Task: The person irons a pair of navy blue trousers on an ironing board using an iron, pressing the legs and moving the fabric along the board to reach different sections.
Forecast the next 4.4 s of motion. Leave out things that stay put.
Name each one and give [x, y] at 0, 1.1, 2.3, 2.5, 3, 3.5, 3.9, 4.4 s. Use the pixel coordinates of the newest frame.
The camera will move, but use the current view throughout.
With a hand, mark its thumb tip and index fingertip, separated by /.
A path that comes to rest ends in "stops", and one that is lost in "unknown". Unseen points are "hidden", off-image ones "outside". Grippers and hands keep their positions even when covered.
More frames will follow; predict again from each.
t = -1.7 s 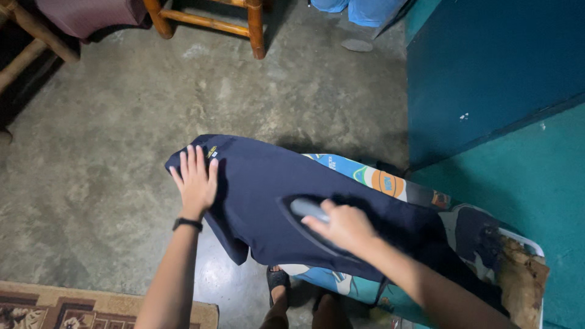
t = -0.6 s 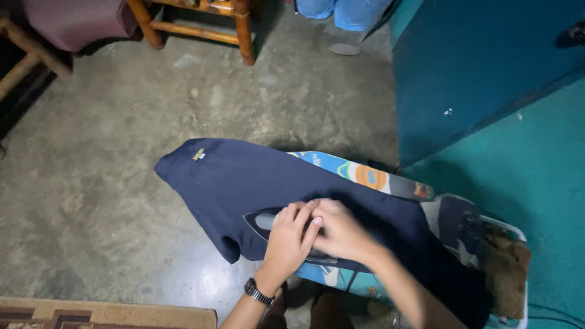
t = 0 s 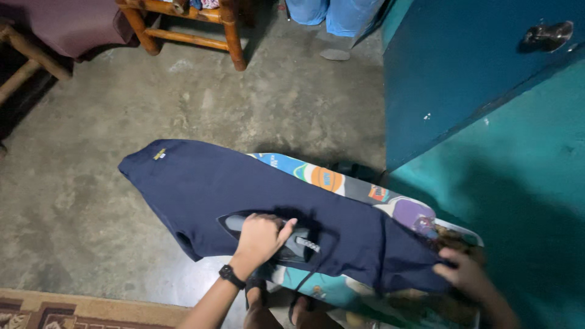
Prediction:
gray and black clothes iron: [267, 237] [335, 218] [279, 179] [245, 166] [290, 216] [244, 248] [290, 253] [297, 256]
navy blue trousers: [261, 199] [263, 209] [263, 209] [263, 209] [265, 197] [274, 194] [276, 195] [280, 203]
left hand: [294, 223]/[279, 232] [218, 214]/[198, 206] [209, 215]/[194, 202] [214, 216]/[198, 203] [184, 233]/[180, 242] [188, 239]/[192, 245] [188, 240]/[192, 245] [195, 237]/[200, 244]
right hand: [433, 266]/[440, 255] [325, 214]/[331, 209] [265, 172]/[278, 159] [230, 155]/[246, 147] [276, 212]/[289, 201] [228, 253]/[247, 242] [277, 255]/[293, 246] [284, 257]/[301, 252]

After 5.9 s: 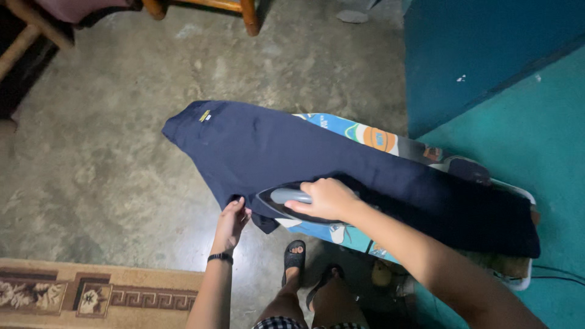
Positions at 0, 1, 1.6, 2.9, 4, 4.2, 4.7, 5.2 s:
gray and black clothes iron: [304, 203] [326, 212] [358, 200] [378, 182] [427, 183] [403, 175] [333, 141] [326, 129]
left hand: [241, 198]/[239, 205] [231, 203]/[232, 212] [208, 138]/[186, 126] [212, 135]/[179, 127] [214, 141]/[185, 128] [221, 149]/[198, 139] [199, 134]/[168, 129] [206, 113]/[203, 111]
right hand: [289, 206]/[309, 197] [310, 215]/[328, 203] [346, 195]/[361, 194] [370, 165]/[385, 168] [419, 176]/[429, 171] [392, 166]/[405, 159] [318, 132]/[336, 127] [315, 119]/[330, 120]

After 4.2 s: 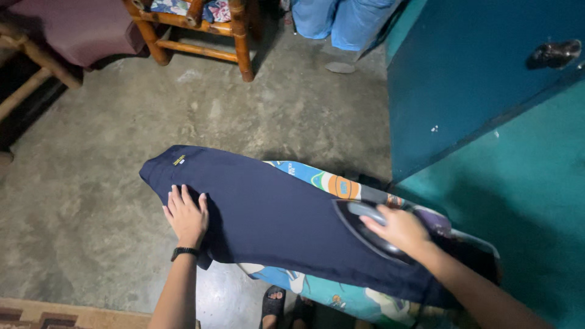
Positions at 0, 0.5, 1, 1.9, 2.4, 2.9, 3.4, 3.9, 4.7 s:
gray and black clothes iron: [377, 229] [307, 193] [300, 182] [351, 217] [277, 182] [343, 258] [258, 246] [331, 266] [246, 233]
navy blue trousers: [292, 220] [292, 220] [289, 223] [276, 212] [276, 212] [277, 212] [275, 210] [276, 212] [269, 208]
left hand: [203, 195]/[181, 184] [183, 180]/[154, 174] [193, 159]/[190, 157] [194, 178]/[184, 167] [202, 226]/[180, 228] [187, 229]/[196, 240] [181, 227]/[185, 238] stops
right hand: [365, 220]/[379, 212] [292, 184]/[312, 179] [289, 172]/[305, 172] [357, 223]/[344, 208] [261, 170]/[282, 165] [331, 257]/[343, 235] [242, 246]/[262, 235] [322, 269]/[330, 248] [231, 230]/[251, 220]

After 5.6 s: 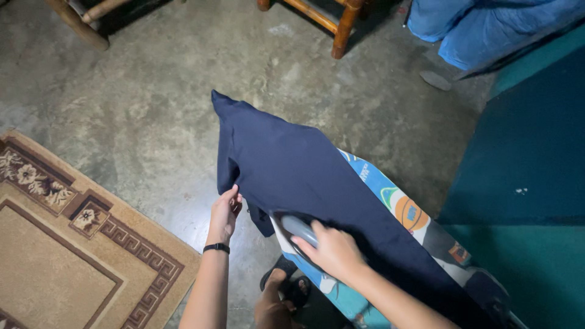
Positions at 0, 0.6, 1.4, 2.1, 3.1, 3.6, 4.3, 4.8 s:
gray and black clothes iron: [309, 244] [355, 206] [335, 159] [300, 194] [361, 278] [367, 217] [379, 219] [362, 190]
navy blue trousers: [329, 207] [328, 204] [322, 201] [337, 194] [334, 215] [328, 213] stops
left hand: [235, 187]/[235, 194] [241, 188]/[242, 197] [244, 186]/[245, 194] [235, 188]/[237, 195] [240, 199]/[245, 214] [260, 208]/[259, 213] [272, 217]/[270, 221] [270, 215]/[270, 220]
right hand: [298, 240]/[318, 234] [345, 196]/[362, 191] [325, 142]/[342, 147] [287, 189]/[304, 188] [352, 274]/[364, 264] [360, 201]/[378, 206] [373, 205]/[391, 207] [355, 170]/[371, 173]

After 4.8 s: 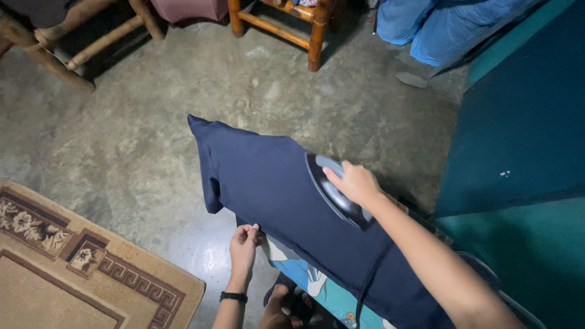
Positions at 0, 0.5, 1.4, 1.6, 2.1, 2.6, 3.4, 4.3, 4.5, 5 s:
gray and black clothes iron: [337, 188] [423, 276] [325, 198] [335, 245] [343, 292] [314, 272] [281, 241] [388, 307] [340, 283] [334, 269]
navy blue trousers: [309, 212] [312, 219] [311, 219] [309, 217] [313, 217] [316, 214] [328, 217] [321, 212] stops
left hand: [255, 225]/[255, 230] [249, 228]/[249, 233] [252, 228]/[253, 233] [250, 229]/[251, 234] [244, 227]/[245, 237] [225, 200]/[217, 214] [222, 198]/[219, 206] [222, 200]/[218, 207] [220, 201]/[218, 208] [216, 201]/[215, 207]
right hand: [327, 170]/[345, 171] [412, 259]/[426, 258] [312, 182]/[329, 182] [324, 236]/[343, 234] [331, 290]/[349, 284] [299, 268]/[321, 264] [265, 235]/[287, 232] [379, 298]/[393, 306] [324, 271]/[344, 279] [316, 261]/[343, 267]

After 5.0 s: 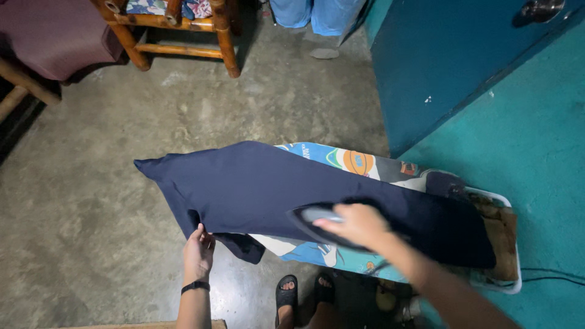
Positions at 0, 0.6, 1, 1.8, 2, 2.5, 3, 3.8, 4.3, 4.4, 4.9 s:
gray and black clothes iron: [336, 226] [384, 226] [323, 174] [364, 183] [325, 169] [347, 174] [398, 196] [348, 185] [350, 206] [329, 201] [308, 219]
left hand: [199, 225]/[201, 231] [235, 205]/[214, 194] [257, 228]/[237, 230] [254, 226]/[250, 225] [251, 227]/[248, 226] [252, 225]/[252, 224] [253, 226]/[252, 227] [249, 227]/[246, 224] [250, 230]/[246, 226] [249, 231]/[247, 227] [207, 237]/[229, 230]
right hand: [320, 226]/[343, 222] [373, 222]/[386, 220] [311, 166]/[326, 160] [351, 176]/[359, 169] [310, 161]/[326, 153] [331, 165]/[343, 162] [388, 194]/[398, 189] [334, 178]/[345, 175] [337, 204]/[351, 199] [312, 200]/[327, 194] [290, 219]/[304, 208]

